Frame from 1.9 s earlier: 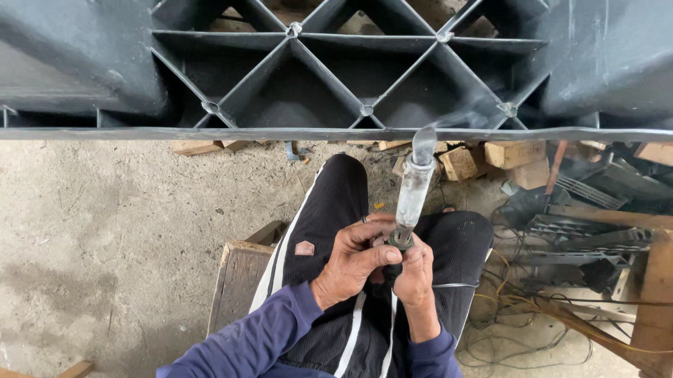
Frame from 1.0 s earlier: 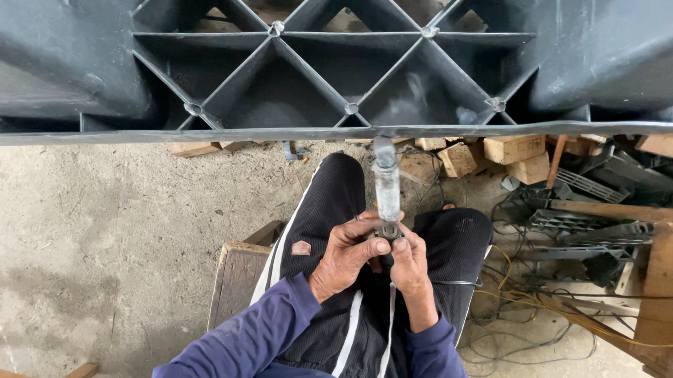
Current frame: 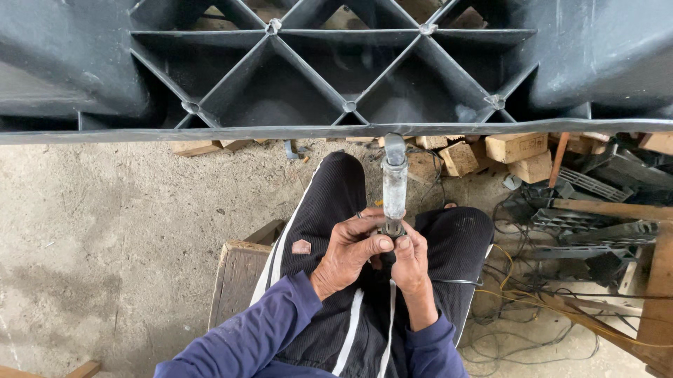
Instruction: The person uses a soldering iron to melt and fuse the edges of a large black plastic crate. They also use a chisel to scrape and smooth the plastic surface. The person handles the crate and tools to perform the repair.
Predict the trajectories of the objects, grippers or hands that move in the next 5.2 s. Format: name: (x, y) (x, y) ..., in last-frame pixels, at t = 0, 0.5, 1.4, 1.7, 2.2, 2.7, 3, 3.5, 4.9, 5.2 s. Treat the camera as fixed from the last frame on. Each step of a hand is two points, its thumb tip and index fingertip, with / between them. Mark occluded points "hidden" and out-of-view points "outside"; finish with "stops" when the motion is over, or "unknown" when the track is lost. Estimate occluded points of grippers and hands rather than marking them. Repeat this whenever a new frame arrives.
soldering iron with green and black handle: (393, 208) (377, 207) (378, 206) (387, 209) (415, 228) (420, 248) (423, 246) (438, 255) (441, 203) (444, 210)
left hand: (388, 241)/(398, 221) (380, 241)/(392, 217) (381, 245)/(392, 223) (384, 244)/(394, 221) (404, 277)/(420, 268) (423, 315)/(438, 297) (423, 308)/(438, 288) (425, 316)/(438, 278) (455, 251)/(469, 220) (456, 260)/(467, 231)
right hand: (404, 241)/(381, 220) (392, 240)/(376, 215) (395, 242)/(373, 220) (400, 244)/(381, 217) (434, 290)/(394, 259) (414, 315)/(450, 286) (417, 305)/(449, 276) (411, 317)/(444, 277) (461, 259)/(472, 219) (462, 264)/(471, 224)

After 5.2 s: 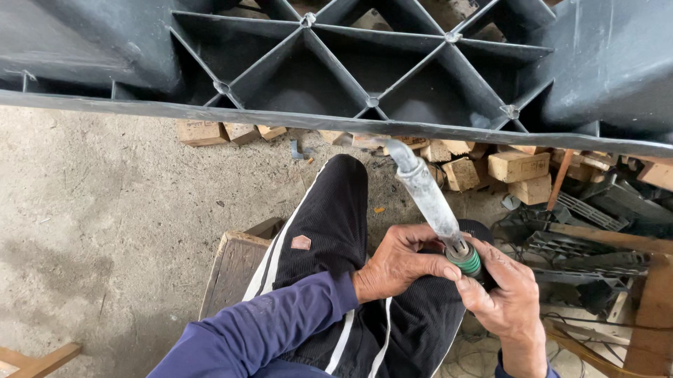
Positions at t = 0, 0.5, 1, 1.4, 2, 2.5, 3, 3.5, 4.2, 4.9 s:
soldering iron with green and black handle: (442, 220) (439, 216) (432, 218) (404, 219) (401, 210) (391, 210) (402, 210) (392, 212) (402, 217) (395, 211)
left hand: (450, 270)/(463, 243) (448, 264)/(459, 241) (442, 265)/(451, 244) (410, 262)/(420, 240) (404, 249)/(412, 229) (399, 250)/(407, 229) (404, 250)/(411, 228) (398, 252)/(406, 229) (403, 264)/(413, 235) (400, 253)/(411, 230)
right hand: (457, 275)/(467, 236) (453, 270)/(464, 233) (444, 271)/(455, 236) (410, 266)/(422, 232) (401, 251)/(412, 220) (396, 254)/(406, 223) (400, 253)/(411, 219) (396, 257)/(403, 224) (401, 267)/(401, 238) (399, 260)/(402, 229)

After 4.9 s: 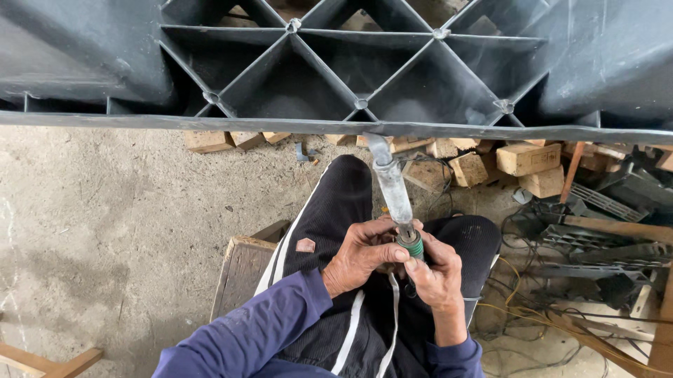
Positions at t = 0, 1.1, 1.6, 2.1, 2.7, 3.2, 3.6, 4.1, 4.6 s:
soldering iron with green and black handle: (400, 210) (408, 211) (394, 212) (413, 213) (404, 213) (404, 216) (400, 213) (416, 213) (392, 210)

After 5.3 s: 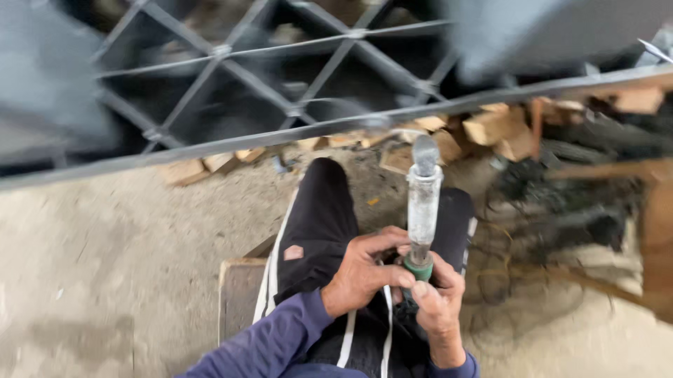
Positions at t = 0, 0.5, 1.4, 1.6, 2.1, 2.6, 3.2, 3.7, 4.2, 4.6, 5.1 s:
soldering iron with green and black handle: (422, 231) (534, 207) outside hidden outside outside outside outside outside outside outside
left hand: (407, 276)/(419, 246) (513, 244)/(522, 229) unknown
right hand: (418, 282)/(406, 250) (513, 263)/(502, 230) unknown

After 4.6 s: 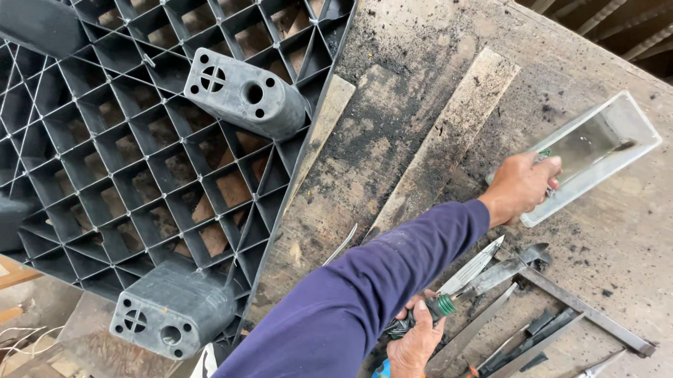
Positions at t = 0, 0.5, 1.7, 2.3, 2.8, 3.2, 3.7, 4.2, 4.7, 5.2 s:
soldering iron with green and black handle: (465, 292) (454, 280) (115, 283) (94, 251) (56, 252) (59, 227) (58, 230) (48, 225) (53, 227) (65, 226)
small crumpled grey rag: (547, 174) (421, 211) (75, 268) (90, 244) (80, 245) (76, 232) (64, 244) (59, 246) (76, 249) hidden
left hand: (558, 164)/(556, 171) (416, 192)/(429, 188) (87, 268)/(92, 262) (101, 237)/(114, 238) (91, 239)/(103, 236) (86, 223)/(97, 225) (77, 235)/(93, 238) (74, 239)/(95, 239) (91, 241)/(108, 240) (89, 239)/(108, 235)
right hand: (419, 303)/(426, 294) (406, 300)/(415, 286) (101, 330)/(117, 309) (72, 299)/(93, 282) (14, 320)/(61, 282) (44, 251)/(71, 224) (54, 242)/(68, 220) (56, 218)/(56, 210) (58, 210)/(61, 206) (69, 211)/(74, 206)

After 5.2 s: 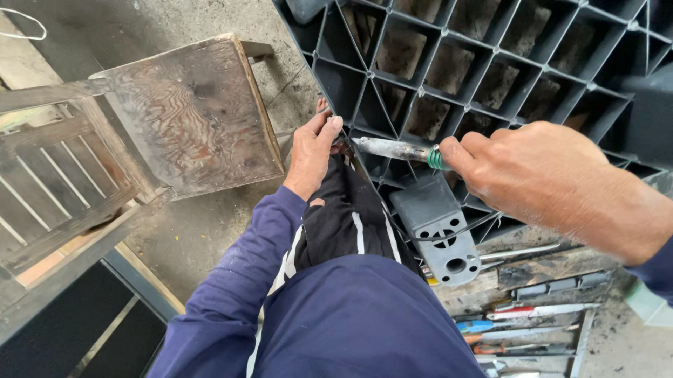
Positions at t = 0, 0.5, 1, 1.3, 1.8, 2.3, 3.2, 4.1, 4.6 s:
soldering iron with green and black handle: (415, 153) (413, 159) (410, 159) (409, 162) (414, 168) (412, 173) (397, 163) (428, 174) (404, 173)
left hand: (337, 120)/(341, 112) (333, 122)/(336, 110) (330, 125)/(332, 113) (331, 126)/(335, 114) (329, 128)/(333, 116) (326, 128)/(331, 119) (329, 134)/(333, 124) (330, 167)/(328, 153) (340, 178)/(340, 167)
right hand: (489, 175)/(457, 140) (478, 177)/(443, 145) (466, 187)/(455, 154) (476, 185)/(446, 151) (472, 190)/(442, 157) (465, 196)/(443, 163) (453, 188)/(447, 152) (464, 210)/(458, 199) (440, 195)/(428, 191)

